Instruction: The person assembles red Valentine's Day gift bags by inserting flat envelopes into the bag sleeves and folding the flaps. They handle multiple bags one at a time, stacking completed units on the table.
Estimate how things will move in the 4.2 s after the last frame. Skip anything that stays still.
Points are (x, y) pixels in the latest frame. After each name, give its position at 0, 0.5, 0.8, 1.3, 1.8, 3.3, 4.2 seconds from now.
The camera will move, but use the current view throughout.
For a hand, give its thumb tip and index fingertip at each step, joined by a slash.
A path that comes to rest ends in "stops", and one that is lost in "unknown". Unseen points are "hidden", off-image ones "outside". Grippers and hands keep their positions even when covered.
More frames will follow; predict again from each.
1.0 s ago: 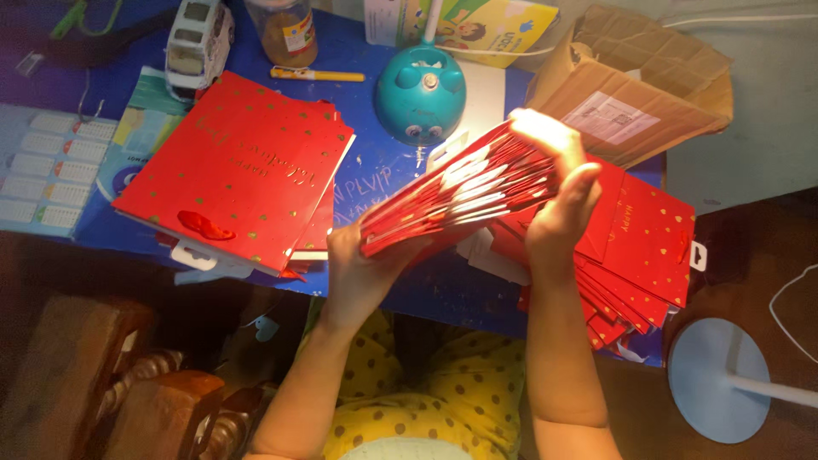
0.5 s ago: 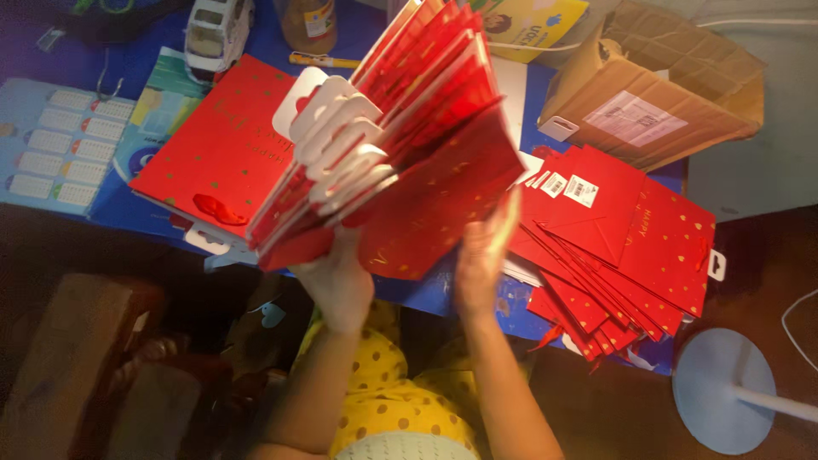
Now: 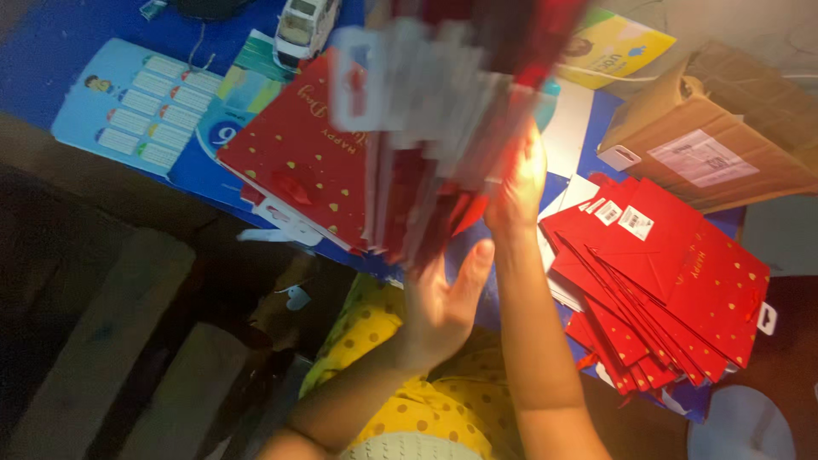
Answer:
bunch of large red Valentine's gift bags: (454, 121) (311, 139) (308, 153) stops
bunch of small red Valentine's gift bags: (662, 262) (662, 262) (662, 262) (662, 262) (662, 262) (523, 212) (516, 220)
left hand: (486, 252)/(468, 201) (492, 300)/(442, 229) (517, 310)/(482, 235) (584, 344)/(597, 309) (653, 395)/(700, 325) (504, 246)/(486, 196) (490, 238)/(462, 181)
right hand: (523, 115)/(519, 84) (372, 97)/(385, 71) (468, 154)/(464, 142) (623, 286)/(624, 272) (700, 378)/(758, 382) (570, 250)/(614, 224) (580, 272)/(604, 260)

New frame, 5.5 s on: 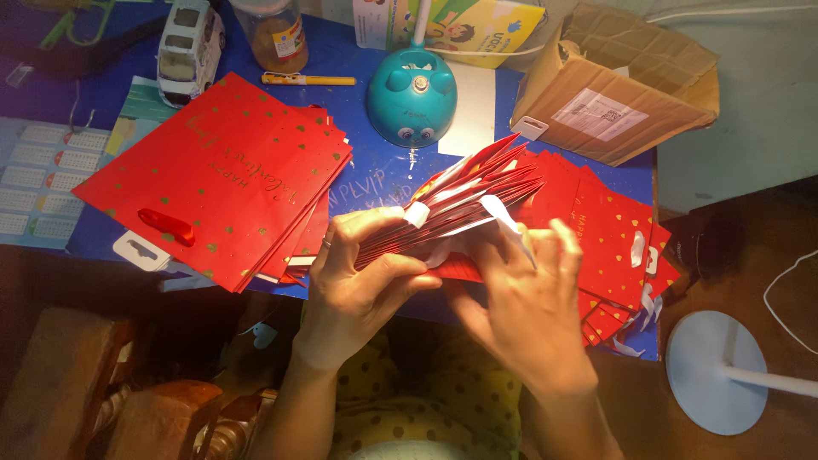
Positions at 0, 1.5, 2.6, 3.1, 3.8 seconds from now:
bunch of small red Valentine's gift bags: (447, 215) (453, 237) (449, 238) (449, 241) (448, 228)
left hand: (439, 283)/(421, 265) (445, 310)/(433, 295) (438, 289)/(436, 252) (432, 288)/(426, 257) (431, 280)/(428, 253)
right hand: (455, 288)/(472, 233) (505, 283)/(481, 256) (492, 303)/(499, 281) (490, 296)/(500, 258) (471, 282)/(489, 215)

